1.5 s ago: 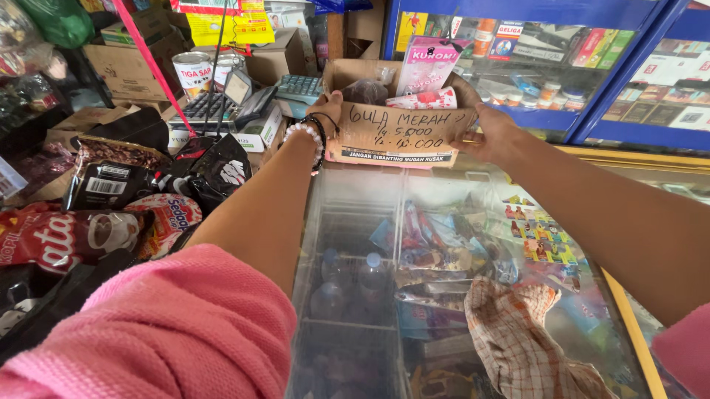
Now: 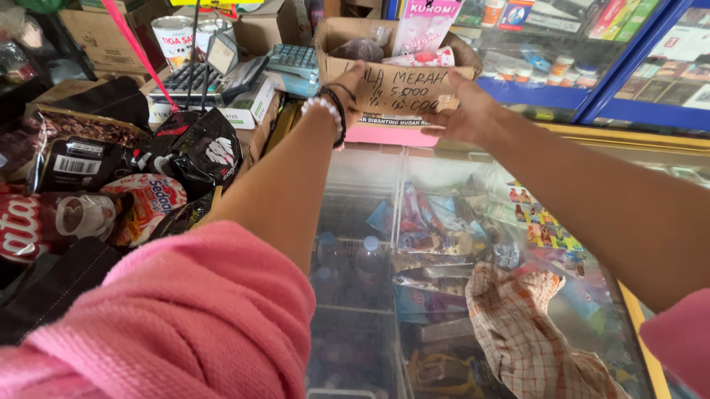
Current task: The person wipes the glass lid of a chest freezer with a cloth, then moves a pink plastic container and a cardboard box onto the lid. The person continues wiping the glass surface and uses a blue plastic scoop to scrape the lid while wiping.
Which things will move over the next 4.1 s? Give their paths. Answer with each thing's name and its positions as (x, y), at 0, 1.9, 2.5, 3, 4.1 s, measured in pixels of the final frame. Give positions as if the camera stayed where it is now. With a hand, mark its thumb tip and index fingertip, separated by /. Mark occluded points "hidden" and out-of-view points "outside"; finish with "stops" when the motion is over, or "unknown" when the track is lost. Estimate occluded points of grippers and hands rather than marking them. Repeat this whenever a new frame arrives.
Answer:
left hand: (361, 54)/(362, 83) outside outside outside outside
right hand: (451, 72)/(443, 88) outside outside outside outside

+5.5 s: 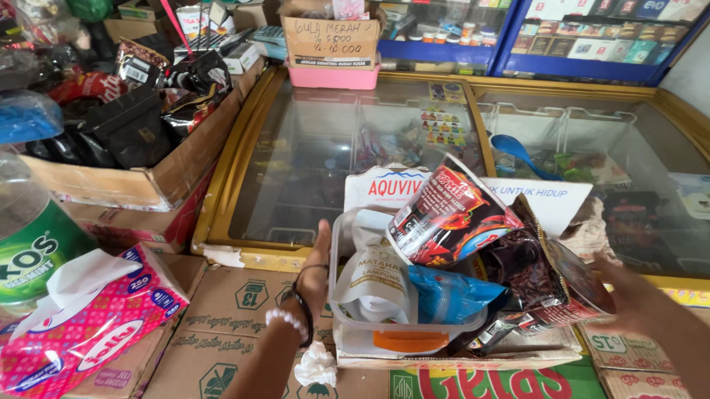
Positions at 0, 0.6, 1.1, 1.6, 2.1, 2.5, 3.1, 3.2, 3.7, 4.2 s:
Aquviva cardboard tray of groceries: (460, 277) (459, 280) (450, 274) (424, 225) (391, 176) (354, 132) (332, 105) (330, 100) (329, 79) (326, 71)
left hand: (323, 223)/(365, 234) (325, 257)/(365, 271) (326, 255)/(366, 267) (296, 210)/(333, 218) (262, 163)/(301, 174) (250, 116)/(276, 122) (260, 120)/(259, 100) (250, 94)/(258, 97) (257, 72)/(266, 77) (252, 61)/(261, 68)
right hand: (598, 256)/(582, 279) (554, 293)/(533, 302) (566, 273)/(530, 299) (547, 225)/(511, 252) (499, 166)/(467, 202) (449, 114)/(427, 151) (417, 91)/(402, 124) (414, 87)/(400, 118) (404, 67)/(394, 94) (401, 61)/(387, 90)

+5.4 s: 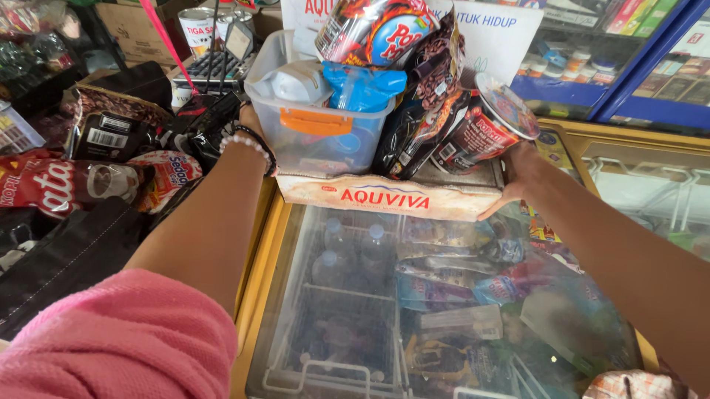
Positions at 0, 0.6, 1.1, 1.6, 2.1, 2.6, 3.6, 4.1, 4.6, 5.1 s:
orange and white checked cloth: (635, 387) (635, 387) (635, 387) (635, 387) (635, 387) outside (527, 340) (468, 293) (365, 257) (337, 325)
left hand: (272, 91)/(286, 98) (261, 85)/(281, 94) (250, 97)/(279, 102) (279, 119)/(320, 115) (289, 152)/(317, 173) (420, 217)/(414, 226) (502, 333)/(495, 291) (465, 301)/(471, 257) (356, 247)/(340, 220) (336, 340)/(308, 304)
right hand: (501, 132)/(479, 151) (498, 127)/(482, 147) (499, 147)/(486, 153) (506, 164)/(471, 178) (523, 202)/(523, 196) (672, 386)/outside (472, 371)/(479, 320) (449, 304)/(475, 269) (351, 257)/(354, 218) (328, 358)/(322, 306)

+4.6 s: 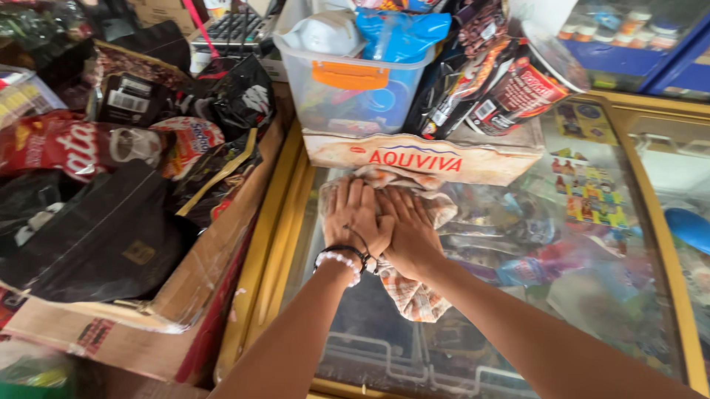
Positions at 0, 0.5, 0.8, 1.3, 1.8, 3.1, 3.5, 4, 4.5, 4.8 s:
orange and white checked cloth: (390, 231) (363, 300) (408, 344) (512, 341) (416, 248) (315, 329) (289, 310) (292, 328) (361, 358) (423, 317)
left hand: (383, 219)/(366, 192) (363, 310)/(335, 275) (412, 373)/(388, 318) (504, 372)/(495, 307) (411, 252)/(397, 209) (310, 345)/(277, 326) (273, 325)/(237, 298) (288, 367)/(254, 348) (387, 375)/(358, 361) (457, 371)/(427, 321)
right hand: (378, 229)/(381, 190) (356, 327)/(349, 276) outside/(405, 338) (479, 394)/(509, 318) (395, 276)/(408, 214) (314, 393)/(294, 318) (279, 370)/(245, 304) outside/(269, 345) outside/(357, 371) (472, 383)/(451, 334)

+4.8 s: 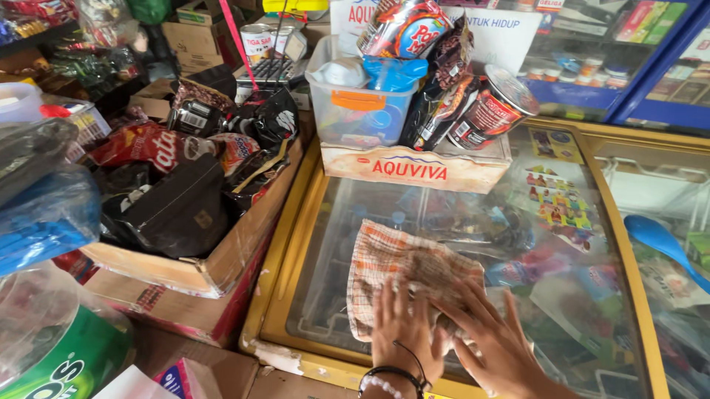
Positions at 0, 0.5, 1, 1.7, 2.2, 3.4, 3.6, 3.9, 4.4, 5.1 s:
orange and white checked cloth: (413, 283) (432, 289) (420, 221) (475, 248) (485, 302) (510, 300) (544, 295) (576, 275) (579, 242) (600, 331)
left hand: (441, 329)/(417, 290) (457, 350)/(439, 288) (446, 256)/(429, 213) (507, 294)/(495, 244) (515, 365)/(506, 307) (541, 366)/(530, 306) (574, 358)/(566, 301) (605, 333)/(600, 278) (610, 286)/(597, 241) outside/(630, 349)
right hand: (453, 341)/(436, 299) (455, 352)/(448, 307) (443, 261)/(439, 227) (505, 297)/(500, 261) (515, 366)/(509, 325) (540, 369)/(535, 324) (577, 364)/(573, 321) (608, 335)/(608, 297) (606, 288)/(606, 255) outside/(645, 369)

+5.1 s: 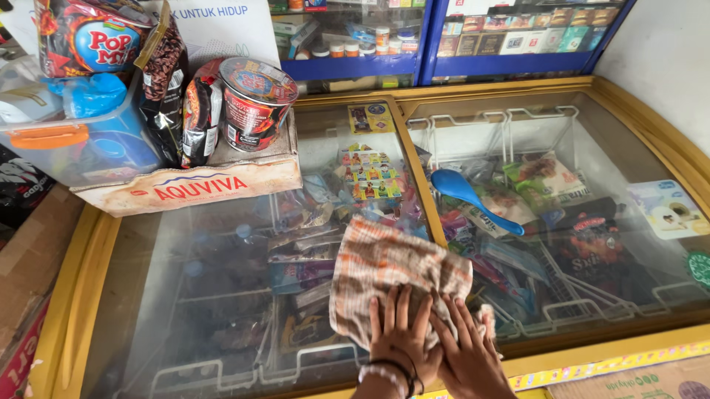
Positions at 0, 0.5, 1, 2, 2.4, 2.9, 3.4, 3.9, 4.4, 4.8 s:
orange and white checked cloth: (402, 286) (394, 288) (377, 208) (354, 177) (359, 213) (424, 282) (406, 237) (346, 190) (334, 228) (335, 211)
left hand: (439, 349)/(425, 294) (434, 350)/(418, 293) (408, 250)/(395, 208) (381, 203)/(366, 169) (388, 252)/(373, 210) (453, 339)/(451, 290) (424, 293)/(424, 244) (362, 216)/(347, 182) (360, 262)/(334, 225) (368, 243)/(347, 204)
right hand: (439, 354)/(433, 310) (435, 353)/(427, 310) (404, 254)/(400, 219) (376, 206)/(371, 179) (388, 255)/(379, 223) (457, 335)/(462, 300) (429, 303)/(426, 259) (361, 230)/(354, 192) (353, 270)/(343, 231) (362, 257)/(356, 219)

